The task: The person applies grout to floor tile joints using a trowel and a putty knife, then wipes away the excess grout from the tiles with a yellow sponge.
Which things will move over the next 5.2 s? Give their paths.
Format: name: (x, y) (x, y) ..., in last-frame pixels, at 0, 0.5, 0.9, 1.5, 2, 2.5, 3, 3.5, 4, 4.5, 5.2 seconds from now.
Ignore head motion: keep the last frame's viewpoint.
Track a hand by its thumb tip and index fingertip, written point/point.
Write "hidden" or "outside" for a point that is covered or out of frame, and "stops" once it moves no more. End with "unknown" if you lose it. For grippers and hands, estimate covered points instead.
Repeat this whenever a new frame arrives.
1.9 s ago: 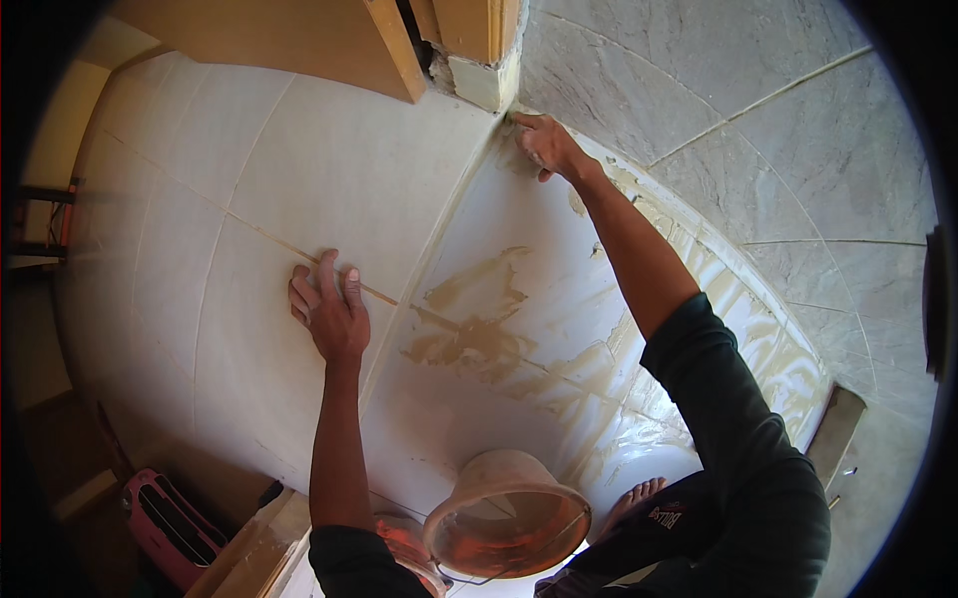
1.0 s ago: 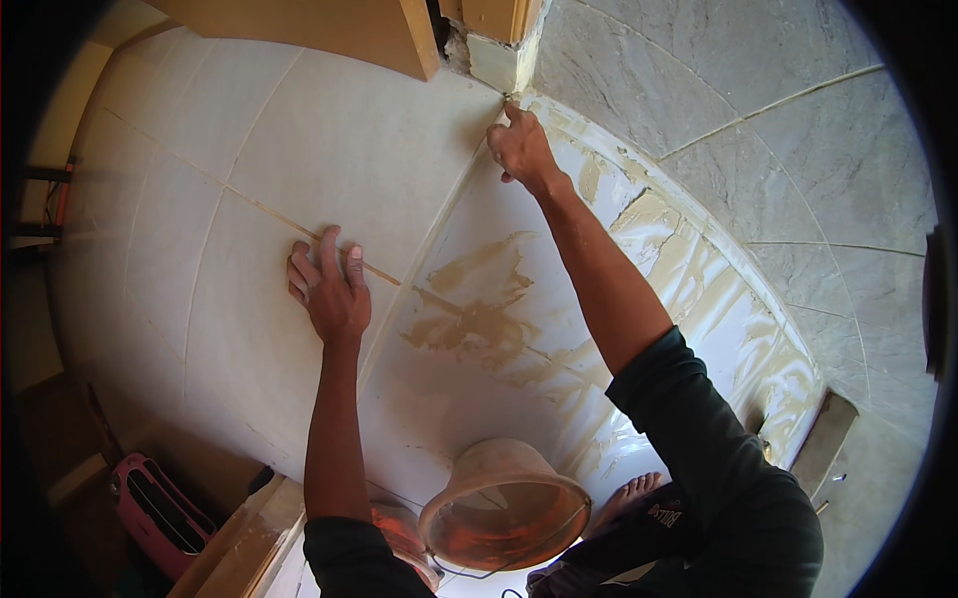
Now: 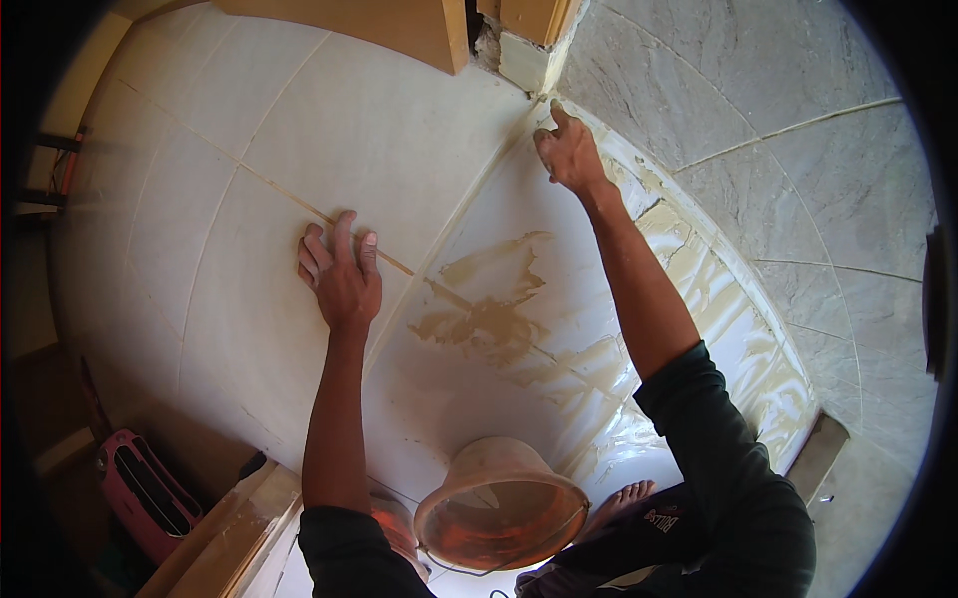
right hand: (535, 130)/(543, 132) (535, 136)/(537, 137) (549, 151)/(543, 100) (548, 133)/(534, 96) (555, 139)/(550, 102) (543, 134)/(536, 108) (541, 153)/(525, 111) (546, 142)/(522, 108) (565, 138)/(539, 101) (525, 136)/(522, 127) (526, 150)/(530, 117)

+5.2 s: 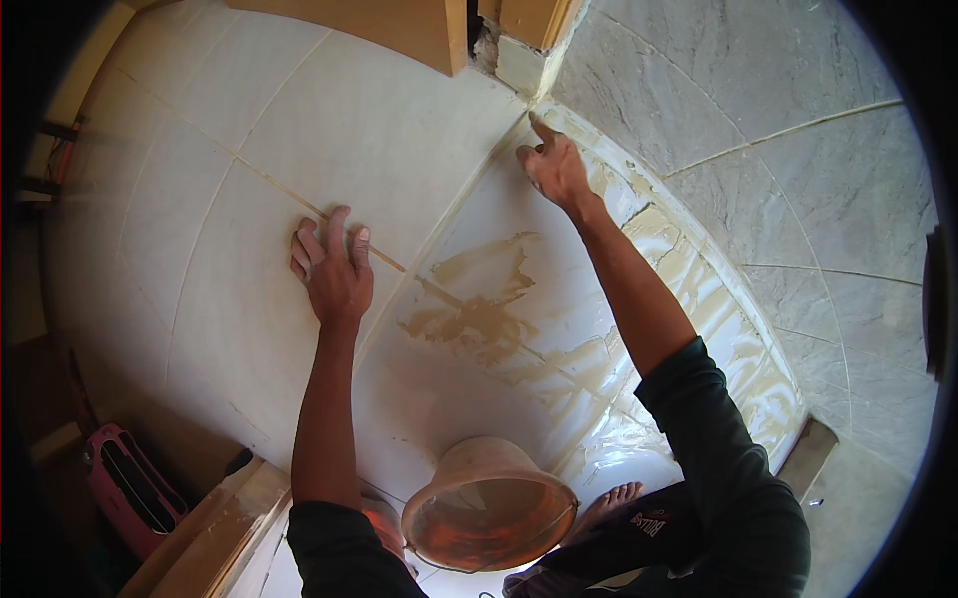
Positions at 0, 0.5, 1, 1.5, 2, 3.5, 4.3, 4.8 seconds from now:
right hand: (526, 151)/(531, 120) (530, 158)/(531, 109) (531, 143)/(538, 113) (522, 144)/(523, 105) (542, 143)/(546, 110) (543, 162)/(545, 128) (653, 219)/(647, 180) (569, 147)/(576, 167)

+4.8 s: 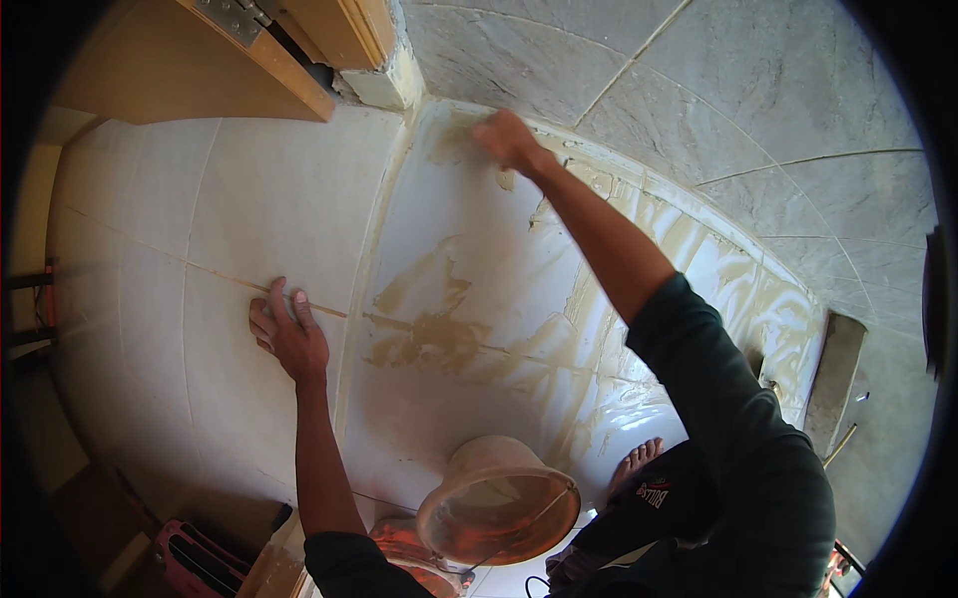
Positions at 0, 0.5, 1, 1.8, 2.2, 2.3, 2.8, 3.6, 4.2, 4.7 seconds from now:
left hand: (302, 295)/(273, 281) (296, 293)/(270, 280) (284, 289)/(260, 279) (279, 294)/(246, 278) (285, 295)/(257, 280) (282, 290)/(257, 274) (287, 246)/(277, 217) (730, 416)/(734, 385) (670, 532)/(660, 515) (705, 535)/(700, 517)
right hand: (468, 135)/(487, 149) (568, 179)/(559, 129) (726, 261)/(728, 229) (703, 192)/(705, 191) (720, 223)/(700, 198) (755, 274)/(744, 251) (719, 293)/(706, 266) (774, 405)/(782, 380) (748, 471)/(753, 446) (693, 540)/(696, 521)

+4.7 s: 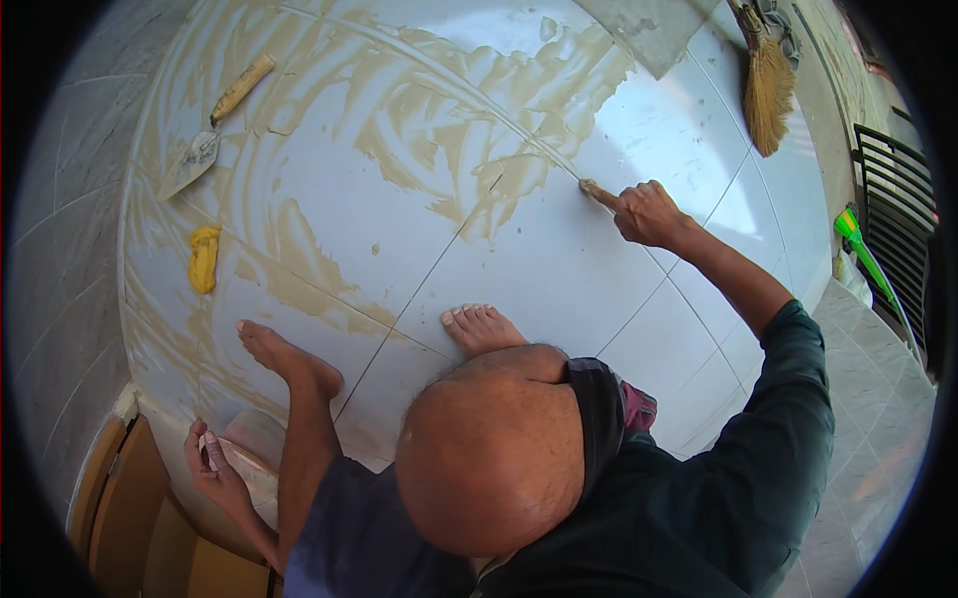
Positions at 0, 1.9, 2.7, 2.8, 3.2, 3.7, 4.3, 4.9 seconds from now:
orange bucket with thick grout: (331, 507) (331, 507) (331, 507) (331, 507) (331, 507) (335, 532) (377, 589) (464, 551)
left hand: (208, 435)/(200, 423) (407, 552)/(401, 546) (464, 502)/(454, 498) (462, 496)/(452, 493) (379, 522)/(379, 511) (364, 563)/(358, 554) outside (479, 591)/(475, 584)
right hand: (626, 206)/(589, 181) (520, 205)/(471, 173) (364, 325)/(334, 317) (313, 389)/(282, 391) (251, 440)/(246, 437) (284, 478)/(266, 453) (343, 434)/(315, 424) (352, 427)/(328, 418)

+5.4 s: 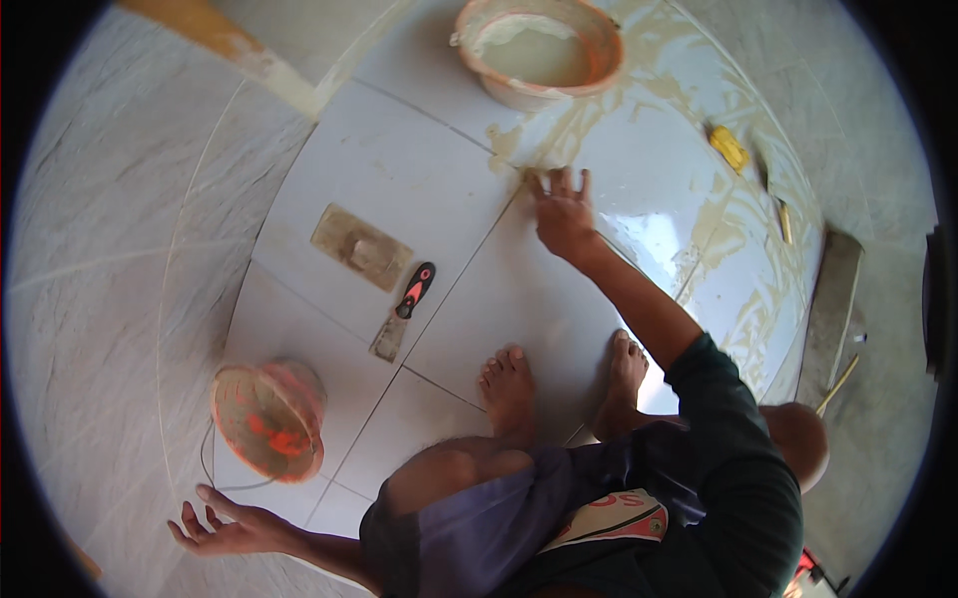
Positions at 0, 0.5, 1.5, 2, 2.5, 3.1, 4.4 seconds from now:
pointed trowel with wooden handle: (771, 182) (771, 182) (771, 182) (771, 182) (771, 182) (822, 212) (715, 40)
left hand: (197, 481)/(171, 513) (381, 386)/(346, 377) (422, 346)/(404, 330) (417, 294)/(390, 264) (590, 204)/(610, 180) (658, 157)/(644, 151) (668, 167)/(656, 159)
right hand: (537, 211)/(536, 171) (505, 67)/(512, 70) (537, 58)/(529, 52) (724, 232)/(727, 224) (761, 217)/(773, 207) (812, 231)/(808, 242) (718, 72)/(718, 79)

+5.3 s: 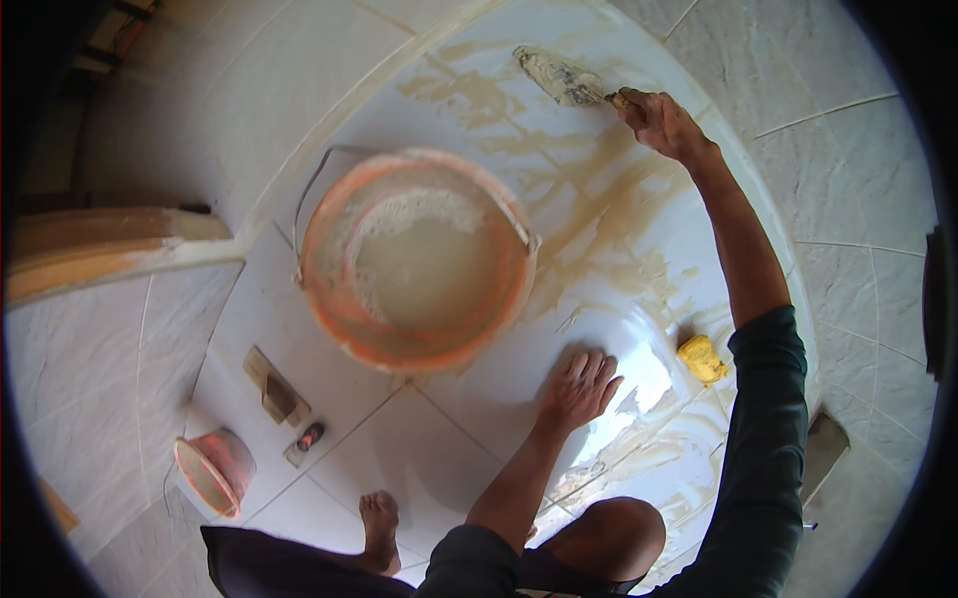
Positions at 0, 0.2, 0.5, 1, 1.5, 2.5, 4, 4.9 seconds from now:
pointed trowel with wooden handle: (572, 84) (549, 149) (554, 310) (437, 467) (338, 561) (355, 517) (424, 539) (396, 465)
putty knife with black and red handle: (304, 444) (304, 444) (304, 444) (304, 444) (304, 444) (304, 444) (507, 478) (477, 485)
left hand: (621, 380)/(608, 360) (619, 377)/(606, 357) (608, 388)/(598, 366) (336, 516)/(336, 504) (322, 438)/(303, 426) (445, 502)/(444, 475) (423, 537)/(436, 509) (373, 501)/(383, 472)
right hand: (641, 102)/(648, 107) (619, 156)/(624, 137) (628, 286)/(626, 272) (522, 431)/(528, 412) (495, 526)/(513, 503) (376, 470)/(378, 462) (501, 494)/(511, 479) (464, 497)/(478, 486)

